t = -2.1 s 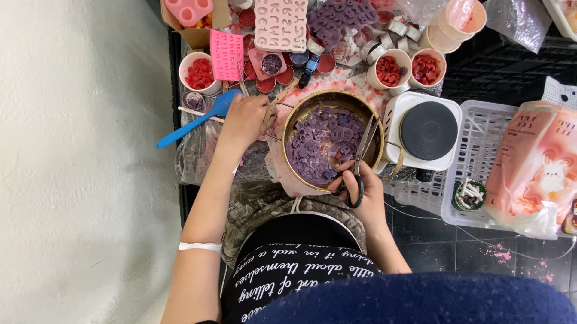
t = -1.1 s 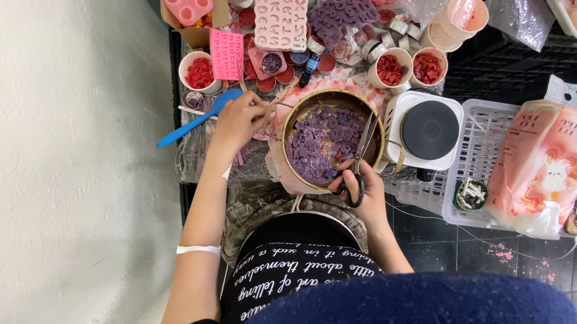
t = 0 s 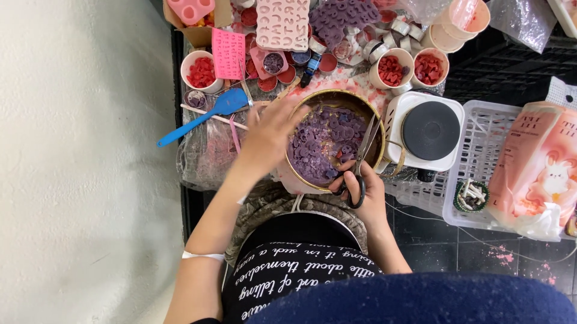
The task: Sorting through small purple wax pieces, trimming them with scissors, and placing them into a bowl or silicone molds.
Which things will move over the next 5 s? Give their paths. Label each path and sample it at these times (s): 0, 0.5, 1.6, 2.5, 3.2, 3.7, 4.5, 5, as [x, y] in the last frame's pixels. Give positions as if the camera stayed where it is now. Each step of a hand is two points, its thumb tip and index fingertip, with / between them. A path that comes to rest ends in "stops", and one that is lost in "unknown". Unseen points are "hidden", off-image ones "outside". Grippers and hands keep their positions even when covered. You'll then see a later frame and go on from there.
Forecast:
black-handled scissors: [359, 163] [360, 165] [359, 164] [350, 90] [382, 67] [388, 65] [339, 79] [341, 82]
brass two-handled pot of purple wax: [334, 140] [334, 140] [334, 140] [332, 143] [352, 137] [361, 137] [334, 142] [333, 143]
left hand: [286, 132]/[306, 113] [260, 100]/[267, 99] [260, 92]/[256, 89] [263, 138]/[257, 134] [293, 133]/[290, 123] [300, 107]/[301, 93] [280, 155]/[276, 146] [275, 156]/[271, 150]
right hand: [347, 172]/[342, 168] [348, 174]/[343, 169] [347, 175]/[342, 170] [356, 109]/[361, 84] [371, 92]/[390, 66] [377, 90]/[397, 63] [354, 97]/[351, 76] [350, 98]/[350, 76]

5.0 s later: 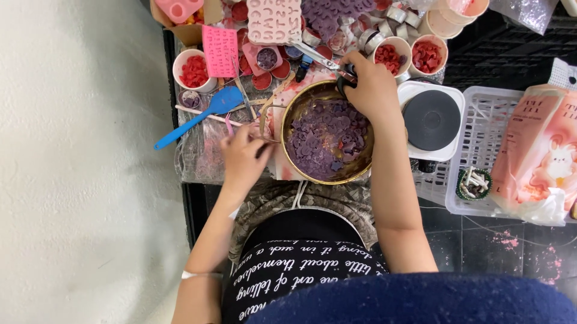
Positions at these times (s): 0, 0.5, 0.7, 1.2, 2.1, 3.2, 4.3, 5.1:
black-handled scissors: [335, 68] [372, 128] [381, 126] [385, 137] [339, 161] [332, 167] stops
small purple wax piece: hidden hidden hidden [299, 107] [334, 130] [321, 121] [330, 124] [320, 119]
left hand: [272, 149]/[267, 143] [302, 137]/[315, 126] [309, 148]/[319, 133] [299, 113]/[304, 96] [331, 140]/[332, 129] [316, 126]/[316, 117] [321, 132]/[327, 118] [312, 124]/[318, 113]
right hand: [345, 85]/[345, 62] [349, 136]/[357, 123] [354, 143]/[358, 130] [384, 157]/[361, 135] [335, 186]/[323, 176] [324, 190]/[330, 188] [329, 194]/[326, 189] [335, 197]/[329, 191]

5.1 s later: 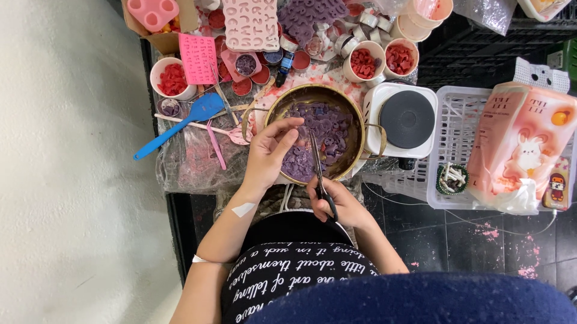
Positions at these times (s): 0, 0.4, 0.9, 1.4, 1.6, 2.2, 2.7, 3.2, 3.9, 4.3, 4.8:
black-handled scissors: [319, 176] [316, 181] [324, 178] [321, 180] [322, 180] [329, 177] [329, 182] [332, 181] [333, 181] [334, 181] [351, 151]
small purple wax piece: [301, 129] [303, 135] [299, 133] [298, 131] [300, 134] [300, 131] [301, 138] [302, 139] [300, 135] [301, 138] [309, 145]
left hand: [294, 134]/[299, 122] [298, 139]/[299, 129] [292, 137]/[295, 127] [292, 135]/[292, 127] [295, 139]/[295, 129] [293, 139]/[296, 127] [296, 140]/[303, 133] [295, 141]/[303, 136] [294, 139]/[302, 132] [294, 142]/[302, 134] [300, 148]/[307, 141]
right hand: [320, 205]/[315, 198] [311, 204]/[315, 201] [340, 196]/[327, 203] [311, 202]/[322, 196] [311, 201]/[322, 195] [320, 201]/[331, 192] [332, 204]/[330, 202] [345, 206]/[338, 207] [338, 209]/[334, 203] [327, 203]/[332, 196] [315, 160]/[338, 150]

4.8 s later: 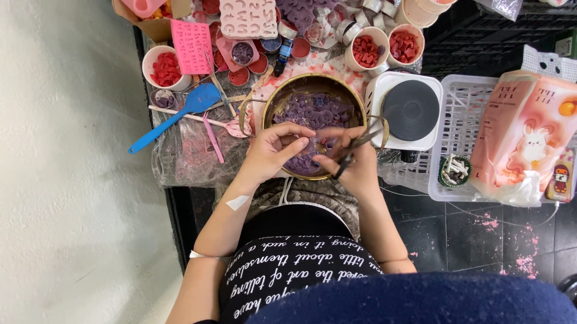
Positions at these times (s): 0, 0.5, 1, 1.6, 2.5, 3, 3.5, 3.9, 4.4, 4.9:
black-handled scissors: [354, 146] [351, 132] [347, 121] [390, 51] [346, 127] [333, 162] [328, 165] stops
small purple wax piece: [312, 139] [310, 138] [315, 126] hidden hidden hidden hidden hidden hidden hidden
small purple wax piece: hidden hidden hidden hidden [315, 131] [304, 120] [310, 120] stops
left hand: [303, 141]/[310, 134] [302, 141]/[307, 134] [307, 130]/[311, 120] [283, 142]/[290, 129] [308, 142]/[310, 131] [294, 122]/[297, 113] [305, 127]/[307, 117] [303, 123]/[309, 114] [302, 123]/[299, 114] [303, 124]/[307, 114]
right hand: [318, 154]/[342, 144] [315, 148]/[338, 139] [321, 133]/[340, 123] [366, 64]/[393, 55] [317, 140]/[337, 130] [337, 186]/[328, 180] [325, 185]/[325, 182] [326, 188]/[327, 186] stops

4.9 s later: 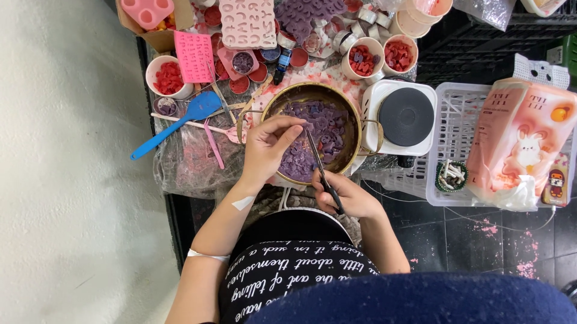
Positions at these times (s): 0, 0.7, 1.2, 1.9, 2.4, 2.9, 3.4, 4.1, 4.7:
black-handled scissors: [321, 172] [319, 172] [321, 177] [325, 172] [327, 173] [336, 171] [348, 164] [353, 155] [330, 171]
small purple wax piece: [306, 126] [293, 124] [295, 137] [289, 130] [284, 124] [286, 115] [362, 56] hidden hidden
left hand: [298, 130]/[302, 121] [288, 132]/[292, 116] [290, 142]/[298, 132] [283, 131]/[290, 125] [278, 125]/[278, 109] [283, 120]/[277, 109] [366, 62]/[366, 47] [305, 130]/[309, 119] [296, 134]/[298, 130]
right hand: [320, 195]/[323, 192] [320, 197]/[321, 193] [333, 200]/[328, 199] [351, 176]/[338, 194] [356, 178]/[338, 195] [362, 180]/[342, 194] [363, 179]/[348, 187] [365, 163]/[345, 173] [331, 193]/[320, 187]

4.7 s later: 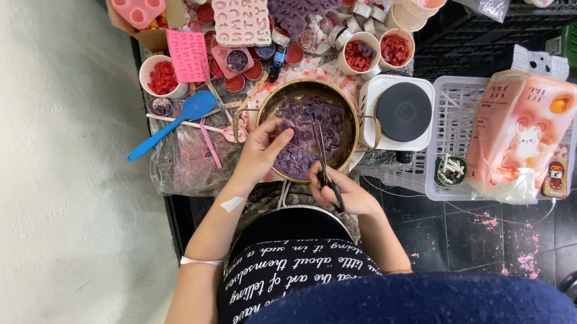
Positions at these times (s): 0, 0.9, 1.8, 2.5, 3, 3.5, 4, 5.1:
flat purple wax piece: [290, 127] [292, 121] [306, 126] [297, 131] [300, 128] [297, 128] [296, 126] [292, 132]
left hand: [289, 133]/[291, 129] [287, 129]/[289, 120] [293, 127]/[304, 120] [291, 137]/[296, 115] [291, 132]/[294, 121] [291, 134]/[297, 122] [293, 134]/[297, 118] [287, 136]/[286, 127]
right hand: [326, 192]/[315, 186] [335, 196]/[327, 198] [337, 195]/[331, 194] [337, 195]/[332, 192] [334, 196]/[327, 193] [336, 196]/[328, 193] [338, 198]/[329, 196] [333, 200]/[327, 197]

